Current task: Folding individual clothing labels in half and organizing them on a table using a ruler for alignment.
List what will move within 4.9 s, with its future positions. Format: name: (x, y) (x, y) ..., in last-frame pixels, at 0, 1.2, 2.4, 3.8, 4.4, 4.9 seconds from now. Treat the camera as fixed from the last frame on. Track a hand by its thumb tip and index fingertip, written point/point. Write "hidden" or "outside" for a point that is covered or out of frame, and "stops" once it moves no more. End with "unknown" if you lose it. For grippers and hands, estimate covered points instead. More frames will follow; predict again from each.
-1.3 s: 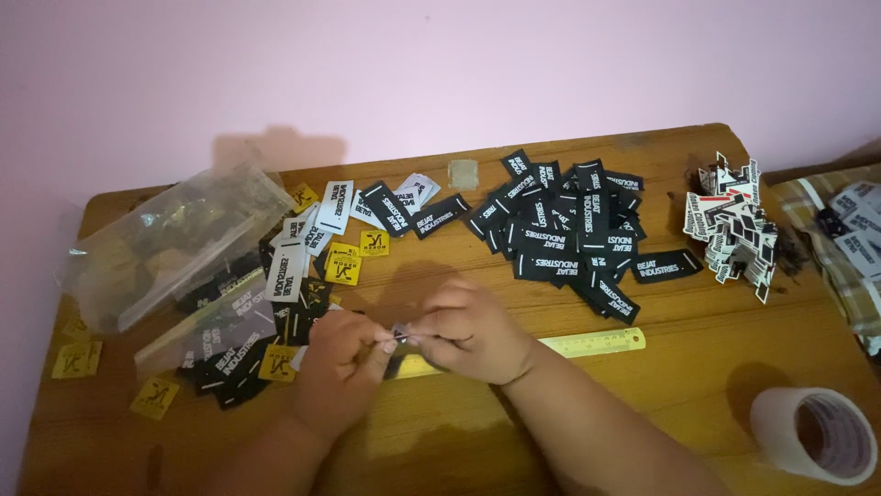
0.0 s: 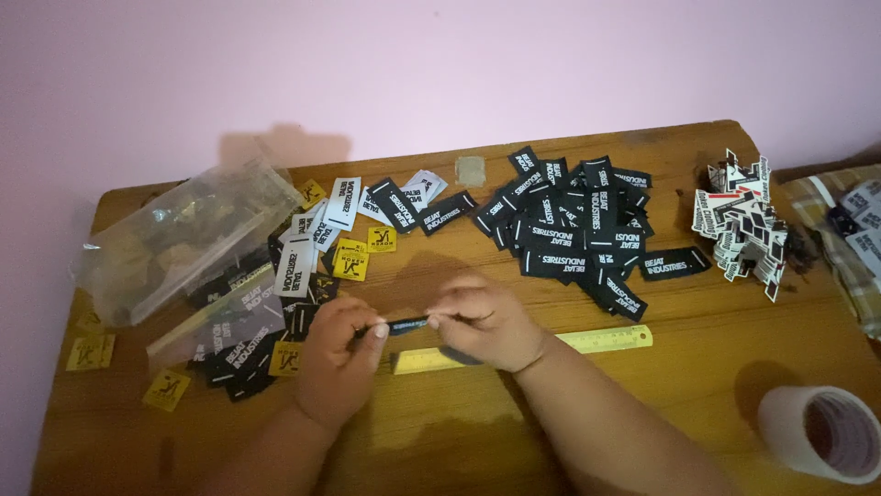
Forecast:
black woven clothing label with white lettering: (406, 325) (415, 344) (412, 343) (410, 341) (415, 353) (408, 327)
left hand: (381, 328)/(382, 321) (404, 348)/(398, 338) (409, 357)/(404, 331) (400, 345)/(399, 347) (406, 349)/(408, 359) (399, 331)/(389, 357)
right hand: (430, 320)/(426, 316) (418, 332)/(413, 333) (410, 337)/(412, 338) (409, 345)/(407, 333) (411, 341)/(411, 347) (420, 324)/(418, 321)

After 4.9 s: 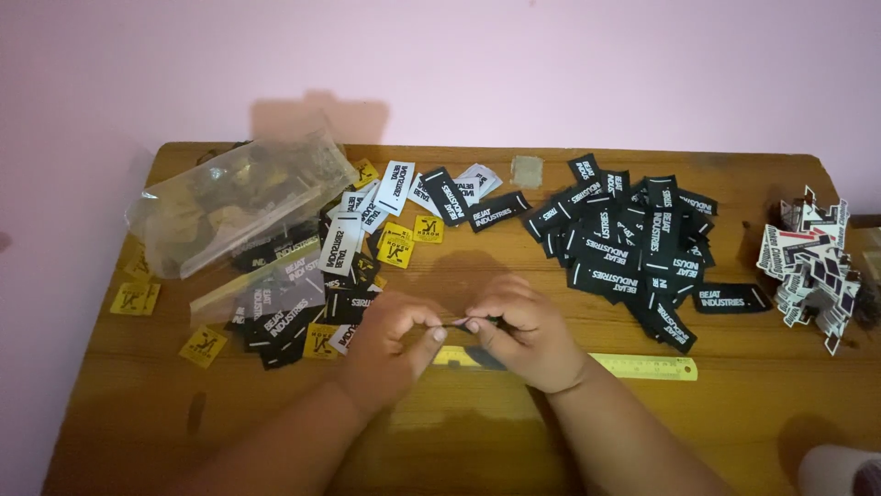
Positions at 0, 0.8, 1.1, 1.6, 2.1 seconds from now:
black woven clothing label with white lettering: (456, 324) (459, 318) (461, 308) (454, 335) (454, 343)
left hand: (446, 327)/(432, 351) (433, 319)/(430, 324) (428, 315)/(426, 316) (449, 340)/(444, 342) (455, 348)/(452, 341)
right hand: (468, 323)/(466, 320) (476, 314)/(478, 316) (486, 305)/(484, 309) (458, 334)/(459, 327) (459, 332)/(461, 335)

